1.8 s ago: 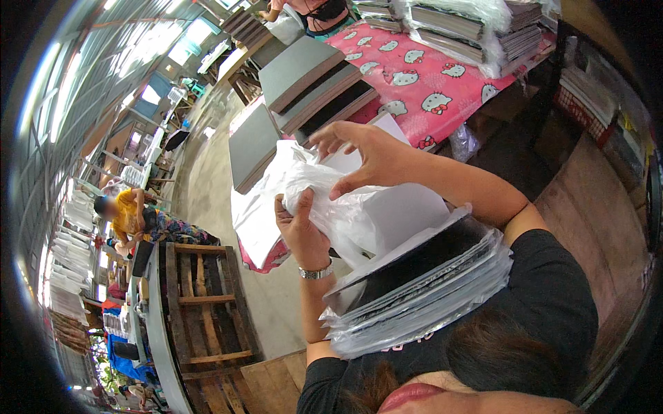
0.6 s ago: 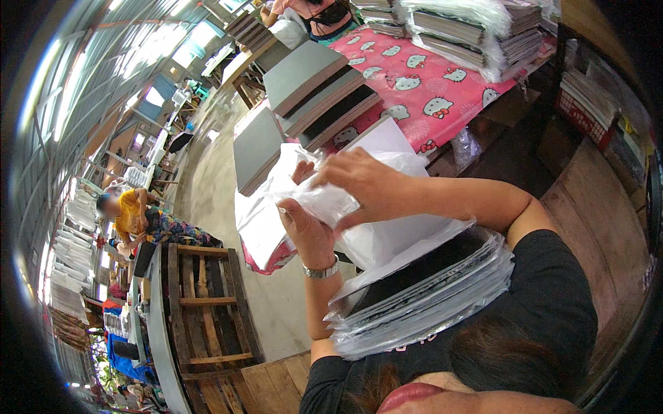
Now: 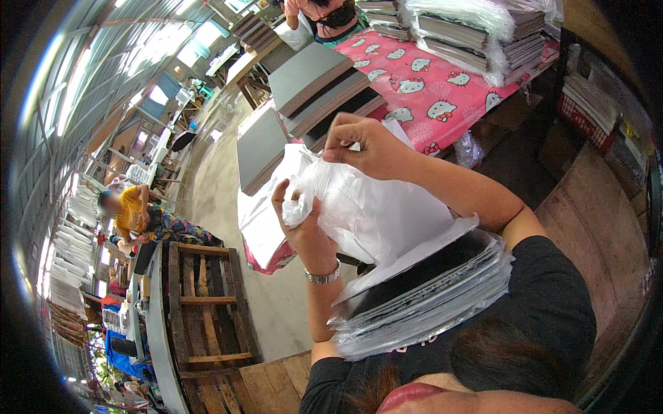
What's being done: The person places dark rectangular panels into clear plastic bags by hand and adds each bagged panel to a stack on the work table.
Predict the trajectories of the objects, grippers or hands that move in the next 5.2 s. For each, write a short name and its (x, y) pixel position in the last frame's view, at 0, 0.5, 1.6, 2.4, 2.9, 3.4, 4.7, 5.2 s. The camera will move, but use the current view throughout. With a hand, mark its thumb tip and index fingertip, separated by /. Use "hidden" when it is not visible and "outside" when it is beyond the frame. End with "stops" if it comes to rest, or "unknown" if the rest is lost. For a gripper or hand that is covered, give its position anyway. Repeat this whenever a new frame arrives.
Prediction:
bunch of clear plastic bags: (342, 207) (341, 208) (334, 268) (348, 230) (343, 270) hidden (349, 220) (365, 252)
white-faced rectangular panel: (409, 202) (409, 202) (409, 202) (370, 204) (365, 250) (414, 234) hidden hidden
left hand: (318, 196)/(289, 182) (320, 200)/(292, 187) (299, 271)/(316, 260) (311, 200)/(301, 189) (336, 260)/(336, 259) (383, 271)/(384, 266) (327, 200)/(321, 200) (326, 277)/(340, 260)
right hand: (329, 155)/(331, 153) (331, 173)/(342, 176) (431, 221)/(421, 217) (407, 137)/(387, 115) (442, 179)/(434, 172) (467, 210)/(468, 208) (327, 170)/(336, 172) (406, 181)/(407, 195)

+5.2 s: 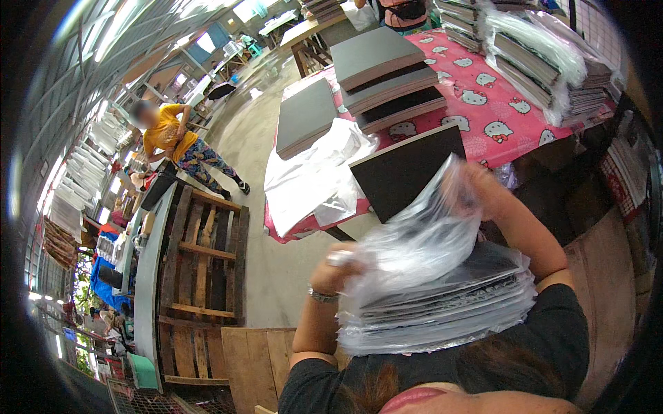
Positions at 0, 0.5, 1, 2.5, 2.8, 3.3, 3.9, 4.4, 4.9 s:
bunch of clear plastic bags: (399, 248) (366, 253) (403, 230) hidden (329, 250) (409, 215) (394, 214) (408, 225) (389, 230)
black rectangular panel: (409, 178) (409, 178) (409, 178) (427, 246) (436, 266) hidden hidden hidden hidden
left hand: (350, 263)/(366, 249) (308, 251)/(326, 238) (355, 235)/(366, 232) (367, 280)/(366, 273) (307, 238)/(299, 218) (375, 186)/(378, 181) (379, 189)/(374, 185) (352, 239)/(360, 235) (324, 257)/(340, 247)
right hand: (462, 191)/(457, 204) (461, 241)/(464, 242) (483, 174)/(461, 138) (480, 220)/(479, 221) (454, 259)/(448, 259) (407, 178)/(399, 149) (394, 174)/(395, 172) (473, 194)/(465, 199) (466, 193)/(458, 196)

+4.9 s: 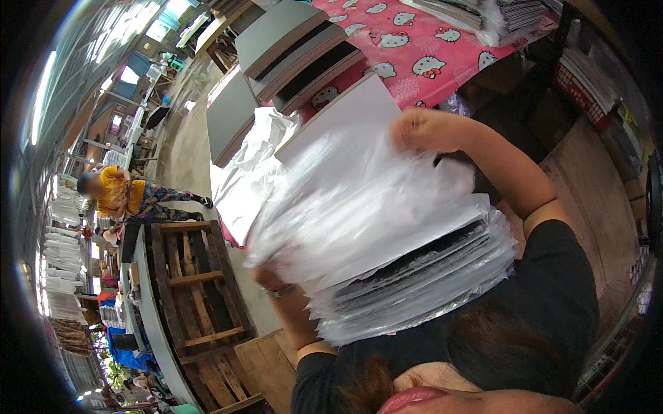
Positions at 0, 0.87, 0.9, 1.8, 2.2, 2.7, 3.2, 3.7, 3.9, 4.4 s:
bunch of clear plastic bags: (331, 212) (334, 212) (339, 212) (326, 245) (301, 256) (267, 271) (318, 210) (335, 213) (334, 234) (330, 225)
white-faced rectangular panel: (352, 140) (368, 160) (366, 161) (392, 211) (396, 234) (399, 240) hidden hidden hidden hidden
left hand: (283, 256)/(296, 241) (268, 189)/(267, 178) (269, 183)/(266, 174) (337, 229)/(336, 225) (355, 239)/(354, 233) (237, 269)/(231, 262) (295, 211)/(267, 178) (329, 207)/(304, 178) (304, 219)/(301, 215) (343, 220)/(331, 206)
right hand: (398, 149)/(391, 154) (398, 88)/(372, 72) (390, 92)/(367, 74) (439, 162)/(425, 147) (442, 182)/(434, 178) (416, 225)/(405, 222) (317, 170)/(298, 154) (305, 152)/(305, 152) (341, 207)/(347, 209) (335, 207)/(344, 201)

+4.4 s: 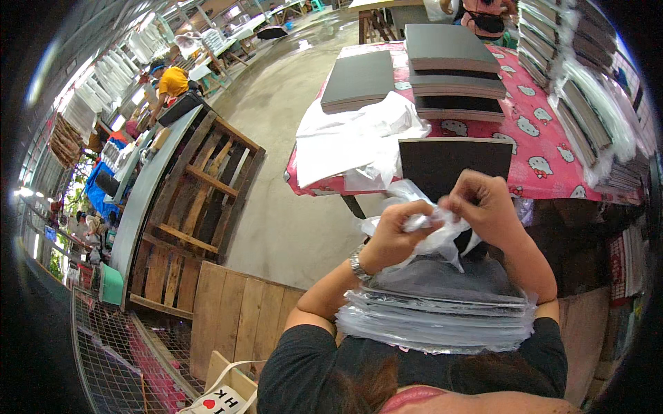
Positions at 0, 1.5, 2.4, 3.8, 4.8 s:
bunch of clear plastic bags: (425, 226) (403, 229) (401, 224) (325, 192) (451, 208)
black rectangular panel: (451, 176) (451, 176) (461, 197) (423, 278) hidden
left hand: (437, 229)/(434, 212) (348, 209)/(372, 199) (391, 172)/(392, 151) (302, 181)/(301, 157) (433, 178)/(423, 176)
right hand: (443, 216)/(451, 216) (511, 215)/(495, 192) (513, 183)/(514, 157) (446, 255)/(443, 235) (460, 141)/(456, 145)

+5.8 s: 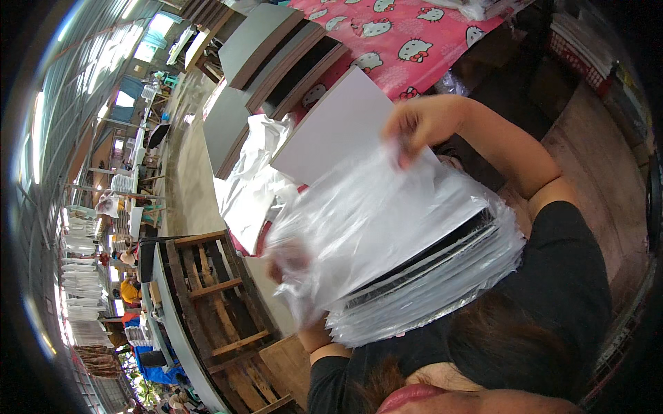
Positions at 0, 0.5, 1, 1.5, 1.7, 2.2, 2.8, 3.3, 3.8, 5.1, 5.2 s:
bunch of clear plastic bags: (337, 228) (341, 207) (321, 250) (300, 252) (290, 252) (262, 254) (326, 202) (329, 194) (334, 183) (338, 224) (333, 229)
white-faced rectangular panel: (342, 129) (359, 153) (373, 197) (401, 228) (392, 223) (407, 236) hidden hidden hidden hidden hidden
left hand: (304, 246)/(291, 237) (278, 185)/(274, 177) (290, 241)/(292, 238) (362, 227)/(363, 226) (322, 235)/(322, 233) (278, 252)/(250, 237) (283, 216)/(254, 174) (282, 175)/(277, 160) (291, 181)/(280, 171) (320, 248)/(328, 230) (304, 257)/(315, 238)
right hand: (403, 161)/(395, 157) (379, 91)/(347, 61) (422, 141)/(405, 134) (445, 168)/(439, 165) (438, 157)/(435, 152) (365, 204)/(342, 180) (299, 154)/(282, 125) (287, 145)/(281, 130) (299, 145)/(296, 139) (381, 107)/(369, 112) (394, 150)/(389, 152)

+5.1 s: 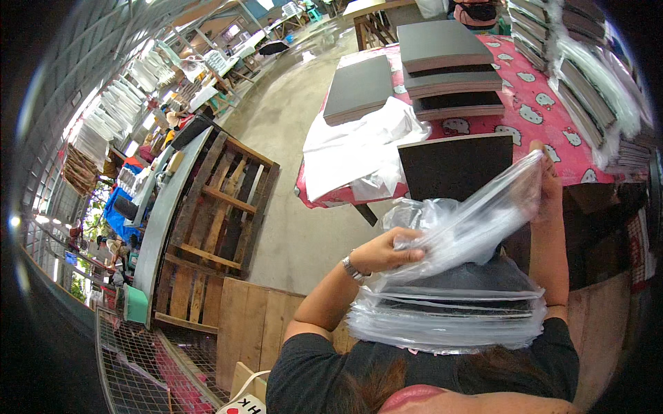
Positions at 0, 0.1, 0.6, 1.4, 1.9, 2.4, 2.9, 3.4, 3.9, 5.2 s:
bunch of clear plastic bags: (435, 233) (426, 234) (402, 230) (397, 233) (404, 239) (360, 245) (386, 250) (363, 214) (428, 218) (430, 230)
black rectangular panel: (456, 174) (456, 174) (456, 174) (460, 203) (456, 215) (466, 251) (467, 236) (465, 270) stops
left hand: (404, 239)/(413, 231) (390, 236)/(403, 229) (364, 214)/(373, 199) (376, 179)/(387, 165) (400, 199)/(400, 184) (413, 249)/(414, 252) (372, 235)/(374, 232) (422, 215)/(427, 197) (426, 196)/(426, 188) (416, 202)/(422, 198)
right hand: (527, 181)/(515, 177) (508, 214)/(501, 213) (495, 228)/(494, 228) (526, 163)/(518, 139) (529, 195)/(522, 173) (515, 248)/(511, 245) (512, 232)/(498, 232) (430, 219)/(424, 166) (447, 179)/(449, 175) (443, 224)/(437, 224)

